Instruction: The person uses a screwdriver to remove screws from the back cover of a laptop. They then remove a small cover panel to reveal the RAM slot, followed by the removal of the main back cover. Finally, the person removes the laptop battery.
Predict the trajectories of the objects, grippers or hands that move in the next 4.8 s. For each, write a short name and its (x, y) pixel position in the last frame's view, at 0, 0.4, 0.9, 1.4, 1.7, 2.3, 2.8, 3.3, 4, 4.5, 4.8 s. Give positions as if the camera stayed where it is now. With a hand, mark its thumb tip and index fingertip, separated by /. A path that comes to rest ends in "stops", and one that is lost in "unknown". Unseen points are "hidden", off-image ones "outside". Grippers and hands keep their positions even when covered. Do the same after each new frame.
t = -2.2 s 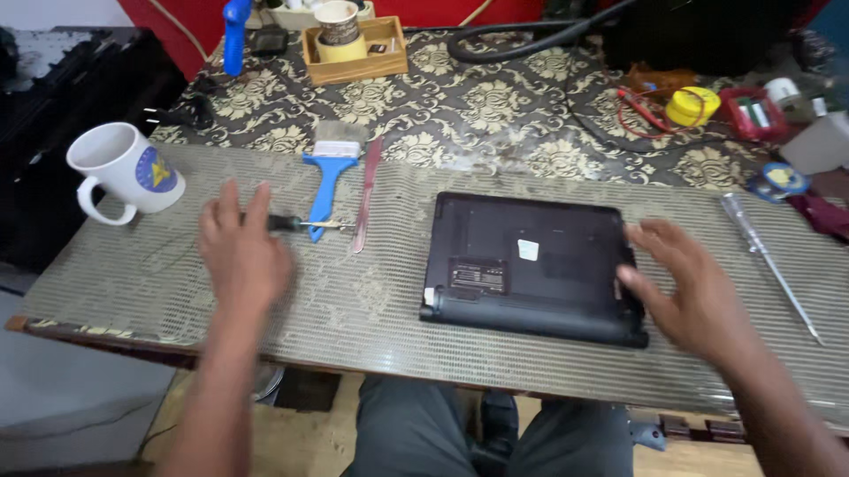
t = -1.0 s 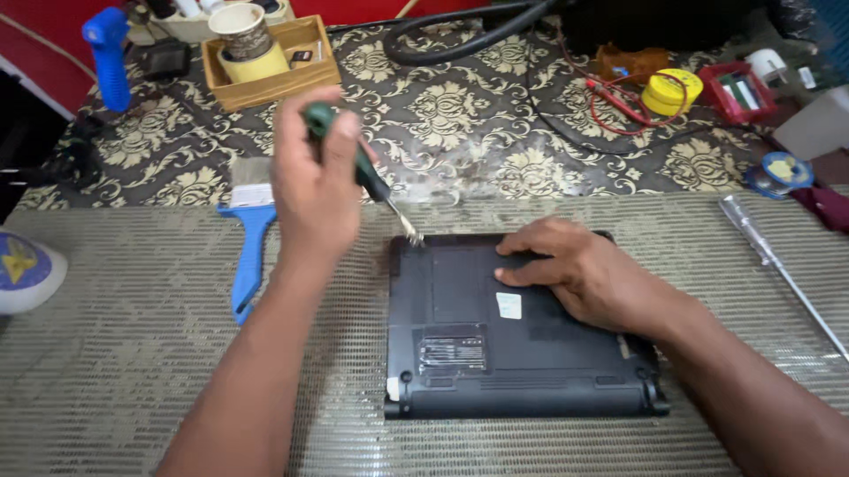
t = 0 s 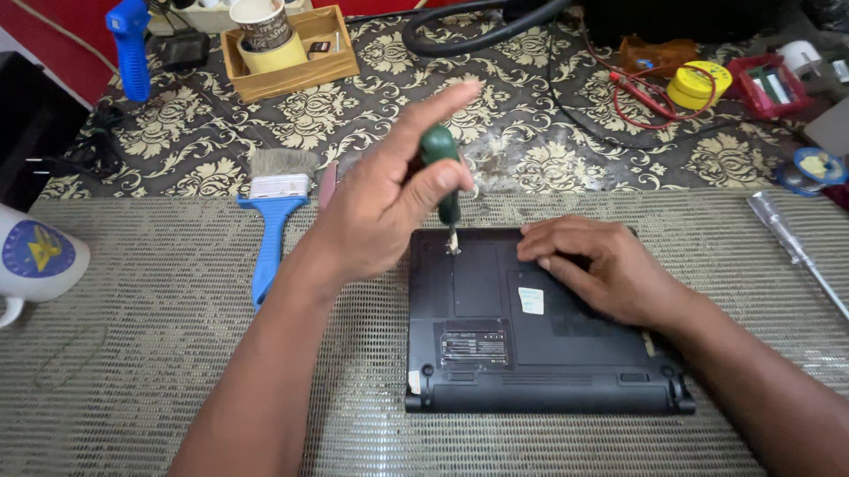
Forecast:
green-handled screwdriver: (446, 192) (468, 187) (459, 193) (455, 183) (454, 178) (419, 169) (412, 162) (363, 140) (379, 144) (414, 190) (412, 179)
left hand: (455, 169)/(467, 93) (500, 204)/(512, 150) (508, 193)/(481, 165) (507, 199)/(471, 153) (492, 201)/(480, 109) (439, 153)/(404, 91) (426, 137)/(385, 85) (372, 115)/(315, 78) (398, 129)/(345, 83) (428, 151)/(411, 104) (422, 144)/(404, 100)
right hand: (538, 259)/(521, 261) (454, 238)/(483, 230) (462, 239)/(471, 234) (451, 237)/(468, 224) (451, 241)/(457, 235) (479, 235)/(467, 239) (461, 248)/(469, 244) (542, 182)/(541, 184) (542, 166)/(533, 160) (464, 278)/(450, 267) (474, 256)/(454, 244)

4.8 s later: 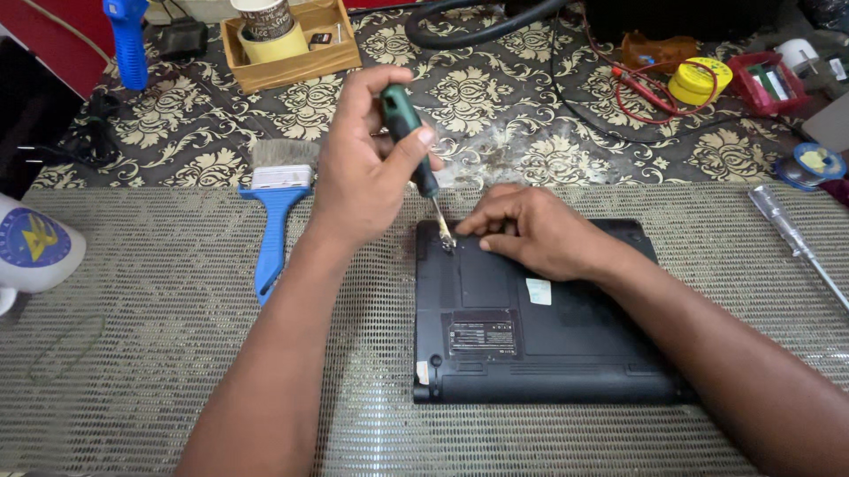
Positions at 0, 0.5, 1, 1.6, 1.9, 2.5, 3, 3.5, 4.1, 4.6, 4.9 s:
green-handled screwdriver: (419, 166) (441, 192) (449, 195) (476, 241) (504, 228) (488, 221) (474, 218) (473, 203) (447, 200) (429, 184) (399, 156)
left hand: (429, 130)/(411, 84) (459, 161)/(448, 111) (466, 174)/(463, 118) (505, 255)/(476, 246) (510, 264)/(594, 177) (567, 226)/(503, 191) (522, 232)/(543, 155) (502, 212)/(511, 167) (509, 193)/(496, 170) (481, 157)/(456, 141) (416, 102)/(389, 106)
right hand: (479, 245)/(459, 234) (478, 282)/(454, 270) (464, 286)/(463, 277) (454, 280)/(488, 275) (488, 285)/(480, 252) (474, 274)/(520, 269) (466, 281)/(452, 205) (469, 272)/(446, 270) (466, 273)/(454, 277) (466, 297)/(460, 269) (506, 206)/(508, 196)

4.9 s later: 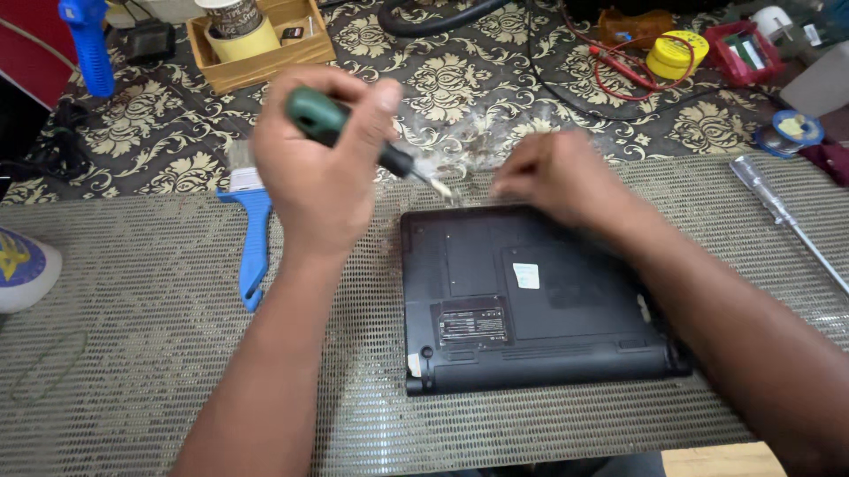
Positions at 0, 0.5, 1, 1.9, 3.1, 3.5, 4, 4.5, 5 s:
green-handled screwdriver: (374, 146) (363, 135) (368, 139) (336, 140) (335, 145) (349, 147) (348, 144) (335, 155) (367, 146)
small black RAM cover panel: (471, 262) (471, 262) (471, 262) (471, 262) (471, 262) (471, 262) (468, 275) (472, 270) (527, 159)
left hand: (388, 88)/(361, 94) (379, 80)/(348, 93) (391, 90)/(359, 102) (352, 78)/(326, 95) (370, 100)/(349, 116) (390, 113)/(368, 129) (390, 112)/(372, 129) (369, 139)/(353, 137) (394, 146)/(387, 150)
right hand: (492, 192)/(494, 182) (529, 155)/(522, 140) (531, 154)/(518, 141) (526, 145)/(522, 139) (468, 248)/(440, 262) (477, 254)/(450, 261) (434, 265)/(437, 264) (454, 229)/(443, 249) (523, 119)/(526, 97)

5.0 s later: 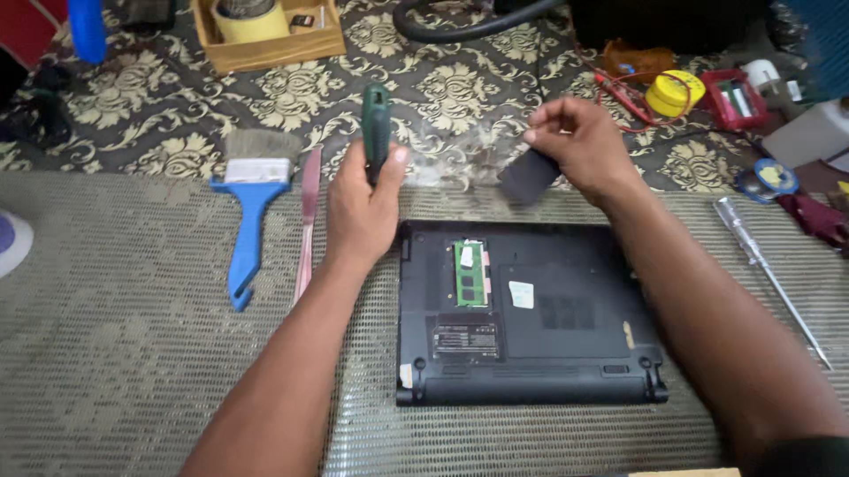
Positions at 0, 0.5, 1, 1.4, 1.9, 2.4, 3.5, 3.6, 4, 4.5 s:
green-handled screwdriver: (377, 148) (385, 149) (366, 150) (347, 138) (459, 211) (403, 160) (520, 240) (520, 238) (564, 243) (570, 251)
black laptop: (525, 314) (525, 314) (525, 314) (525, 314) (528, 318) (538, 347) stops
small black RAM cover panel: (528, 176) (496, 151) (451, 159) (485, 164) stops
left hand: (405, 151)/(395, 154) (408, 148)/(399, 158) (390, 148)/(393, 164) (375, 136)/(380, 158) (452, 228)/(443, 208) (449, 166)/(443, 171) (562, 268)/(563, 219) (563, 270)/(564, 218) (582, 279)/(569, 244) (568, 287)/(519, 295)
right hand: (528, 137)/(533, 116) (527, 151)/(522, 120) (494, 178)/(452, 159) (585, 248)/(579, 220) (508, 281)/(532, 223) (550, 269)/(530, 242) (535, 287)/(523, 295) (535, 288)/(525, 296) (539, 274)/(584, 209) (564, 281)/(578, 213)

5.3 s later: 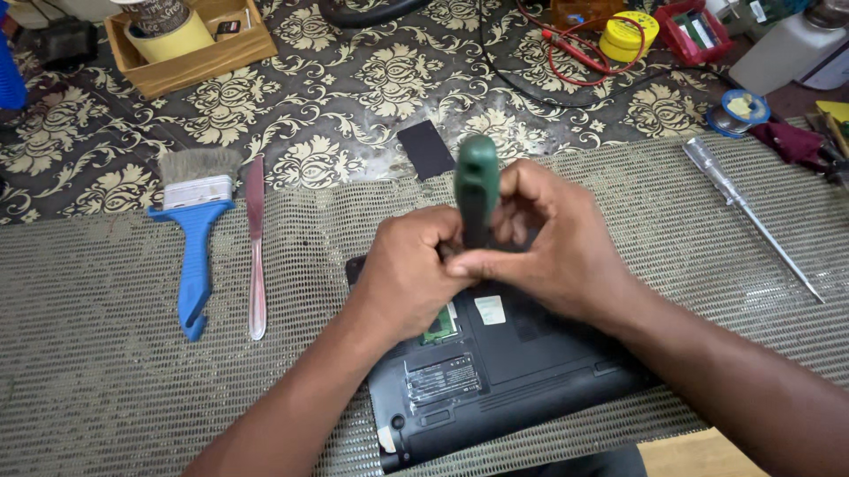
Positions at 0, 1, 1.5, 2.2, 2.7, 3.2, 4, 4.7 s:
green-handled screwdriver: (476, 212) (463, 227) (466, 218) (457, 210) (485, 206) (438, 191) (332, 165) (455, 223)
left hand: (487, 257)/(449, 270) (501, 267)/(484, 186) (487, 249)/(483, 217) (482, 241)/(483, 201) (484, 240)/(482, 198) (465, 218)/(435, 164) (365, 157)/(313, 146) (476, 222)/(383, 118)
right hand: (452, 274)/(493, 222) (472, 268)/(489, 275) (476, 263)/(481, 270) (472, 263)/(479, 268) (485, 262)/(485, 267) (479, 247)/(464, 240) (510, 158)/(510, 148) (520, 163)/(523, 161)

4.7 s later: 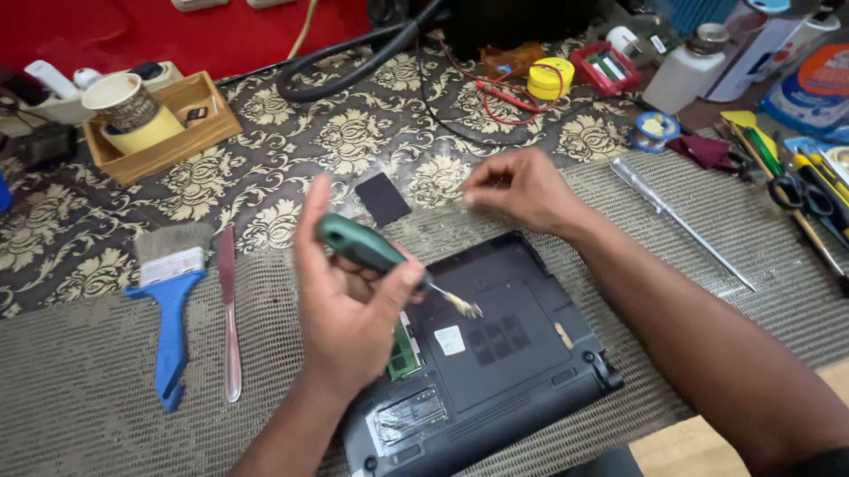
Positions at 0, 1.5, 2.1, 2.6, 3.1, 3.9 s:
green-handled screwdriver: (395, 265) (493, 212) (535, 202) (538, 199) (496, 210) (486, 204)
left hand: (413, 262)/(322, 184) (503, 239)/(490, 135) (550, 244)/(546, 161) (556, 243)/(539, 141) (541, 240)/(449, 128) (515, 232)/(467, 162)
right hand: (464, 202)/(467, 199) (502, 229)/(484, 225) (528, 238)/(549, 189) (547, 221)/(553, 174) (515, 214)/(476, 179) (518, 215)/(505, 211)

